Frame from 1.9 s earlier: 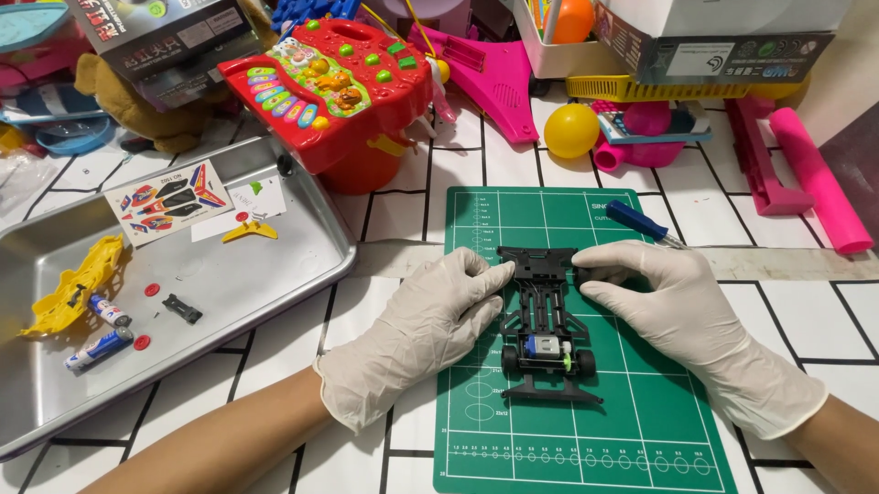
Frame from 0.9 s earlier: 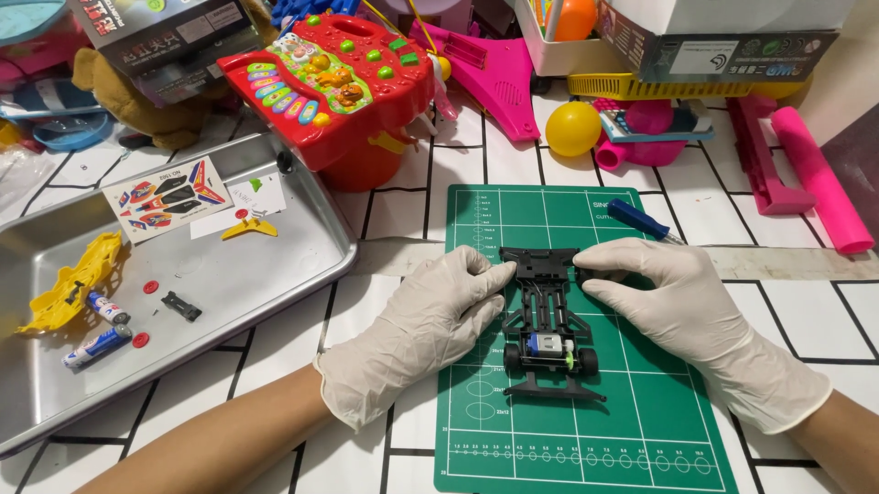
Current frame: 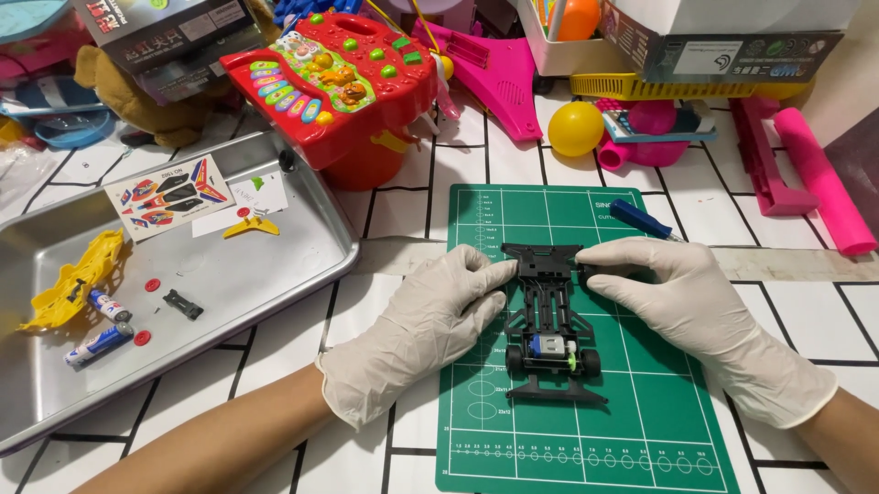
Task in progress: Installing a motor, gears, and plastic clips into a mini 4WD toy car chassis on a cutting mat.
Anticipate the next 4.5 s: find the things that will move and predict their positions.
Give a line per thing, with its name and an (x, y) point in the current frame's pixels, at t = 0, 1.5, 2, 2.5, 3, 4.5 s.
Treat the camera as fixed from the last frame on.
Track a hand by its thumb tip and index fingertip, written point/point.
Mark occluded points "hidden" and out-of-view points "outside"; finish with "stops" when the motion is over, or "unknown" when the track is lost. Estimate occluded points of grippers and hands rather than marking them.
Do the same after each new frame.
black mini 4WD car chassis: (549, 321) (545, 339) (549, 338) (554, 321) (551, 328) (546, 336)
small black wheel hub: hidden (473, 304) (490, 293) (496, 273) (506, 276) (502, 282)
left hand: (499, 300)/(513, 269) (530, 321)/(509, 303) (473, 291)/(511, 272) (500, 286)/(501, 256) (508, 294)/(509, 265) (510, 298)/(507, 273)
right hand: (591, 284)/(580, 256) (597, 305)/(594, 264) (597, 299)/(592, 263) (605, 285)/(600, 251) (598, 290)/(592, 253) (586, 297)/(583, 263)

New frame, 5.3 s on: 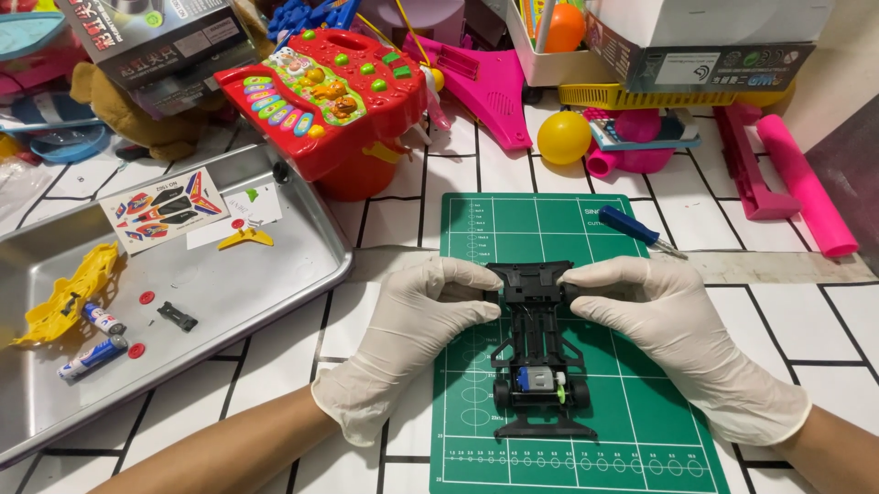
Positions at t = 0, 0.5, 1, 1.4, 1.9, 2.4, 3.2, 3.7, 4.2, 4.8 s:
right hand: (572, 307)/(570, 276) (571, 308)/(567, 277) (569, 312)/(566, 279) (570, 306)/(566, 280) (569, 310)/(566, 281) (569, 318)/(569, 285) (567, 321)/(566, 292) (568, 311)/(570, 279) (570, 314)/(570, 281) (574, 302)/(596, 225)

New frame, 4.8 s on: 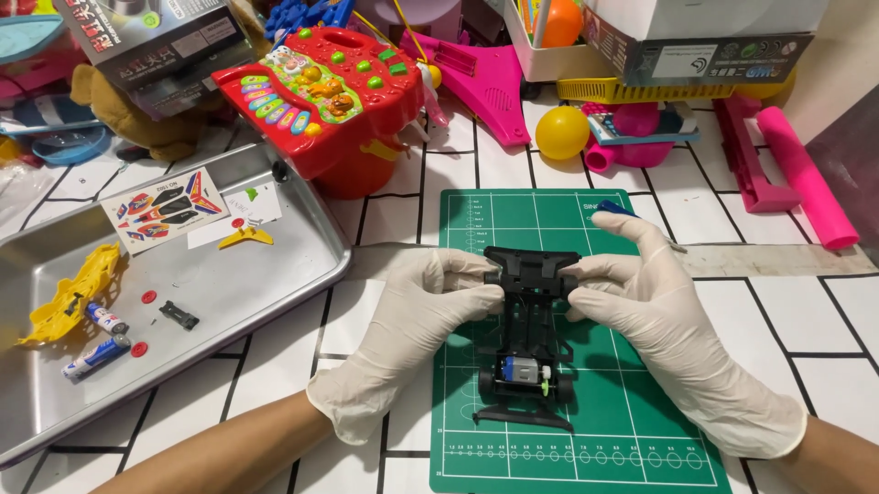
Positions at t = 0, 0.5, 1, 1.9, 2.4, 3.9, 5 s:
black mini 4WD car chassis: (527, 338) (552, 355) (573, 359) (584, 360) (584, 361) (577, 349) (580, 354)
small black wheel hub: (492, 279) (514, 296) (531, 303) (537, 306) (536, 308) (539, 291) (538, 298)
black rubber tire: (280, 170) (280, 170) (280, 170) (280, 170) hidden (528, 291) (529, 300)
left hand: (503, 294)/(497, 272) (513, 316)/(514, 289) (535, 336)/(525, 295) (276, 182)/(267, 181) (283, 171)/(283, 184) (524, 308)/(526, 278) (528, 321)/(523, 290)
right hand: (573, 296)/(595, 219) (548, 315)/(553, 262) (543, 317)/(557, 256) (546, 311)/(560, 267) (547, 313)/(558, 268) (545, 305)/(560, 229) (544, 311)/(561, 242)

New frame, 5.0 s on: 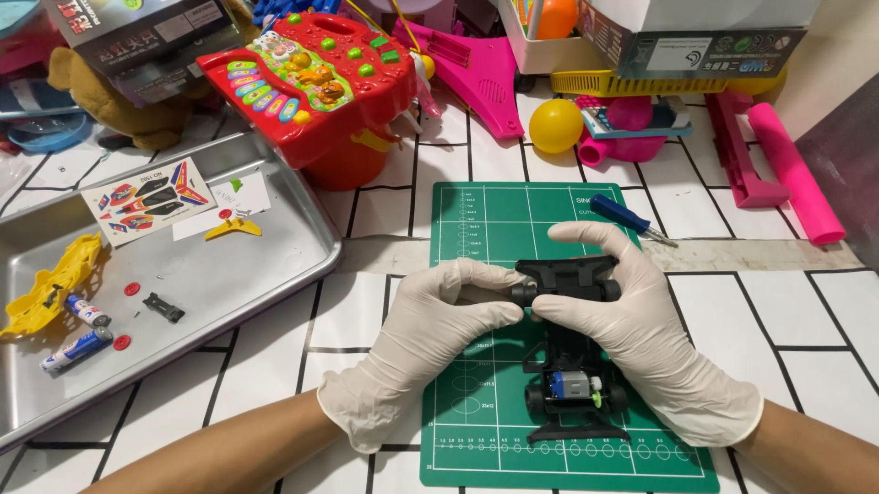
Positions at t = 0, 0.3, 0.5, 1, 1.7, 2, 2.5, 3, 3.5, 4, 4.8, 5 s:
black mini 4WD car chassis: (571, 349) (571, 351) (571, 351) (574, 349) (572, 351) (575, 351) (571, 354) (552, 331) (551, 334) (550, 329) (539, 303) (540, 307)
black rubber tire: (521, 294) (520, 296) (520, 296) (522, 294) (522, 296) (523, 298) (521, 300) (509, 272) (507, 275) (507, 269) (497, 246) (498, 250)
left hand: (520, 316)/(515, 284) (521, 316)/(512, 287) (521, 318)/(512, 286) (518, 312)/(517, 284) (517, 318)/(510, 285) (518, 316)/(514, 286) (519, 320)/(513, 287) (508, 292)/(506, 253) (506, 290)/(507, 262) (506, 286)/(505, 256) (495, 261)/(496, 236) (497, 264)/(500, 239)
right hand: (536, 306)/(553, 236) (537, 305)/(553, 239) (535, 306)/(552, 239) (536, 306)/(551, 241) (537, 307)/(555, 243) (536, 307)/(556, 245) (536, 309)/(555, 246) (522, 286)/(545, 220) (519, 289)/(544, 215) (517, 284)/(546, 214) (511, 256)/(540, 180) (510, 263)/(535, 188)

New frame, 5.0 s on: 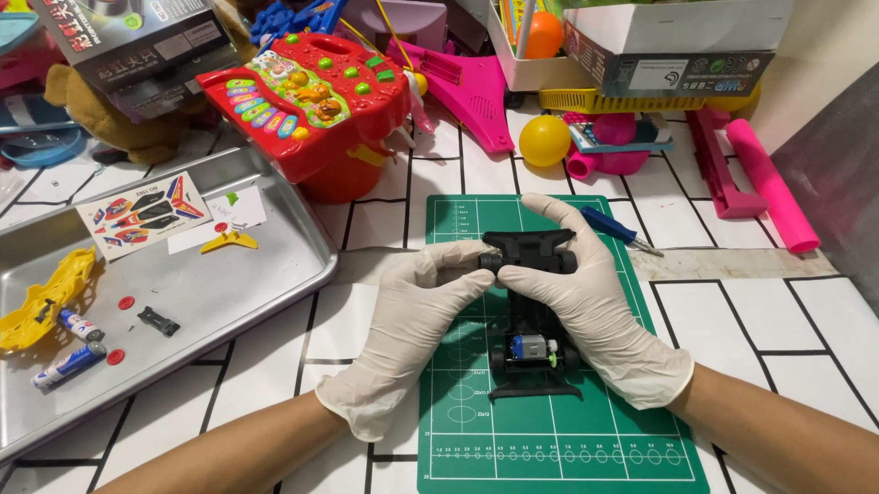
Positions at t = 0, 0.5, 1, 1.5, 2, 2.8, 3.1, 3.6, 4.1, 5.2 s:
left hand: (489, 275)/(492, 250) (490, 280)/(491, 254) (488, 284)/(481, 265) (489, 281)/(489, 256) stops

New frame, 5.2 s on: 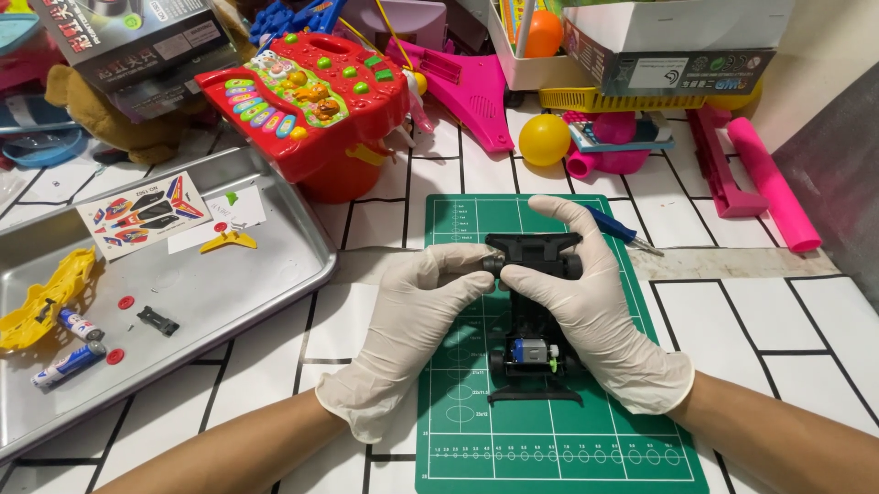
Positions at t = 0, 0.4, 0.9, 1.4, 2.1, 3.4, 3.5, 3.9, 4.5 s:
left hand: (491, 279)/(491, 252) (487, 275)/(491, 255) (486, 275)/(485, 253) (487, 283)/(483, 258) (488, 286)/(485, 261) (489, 288)/(486, 275) stops

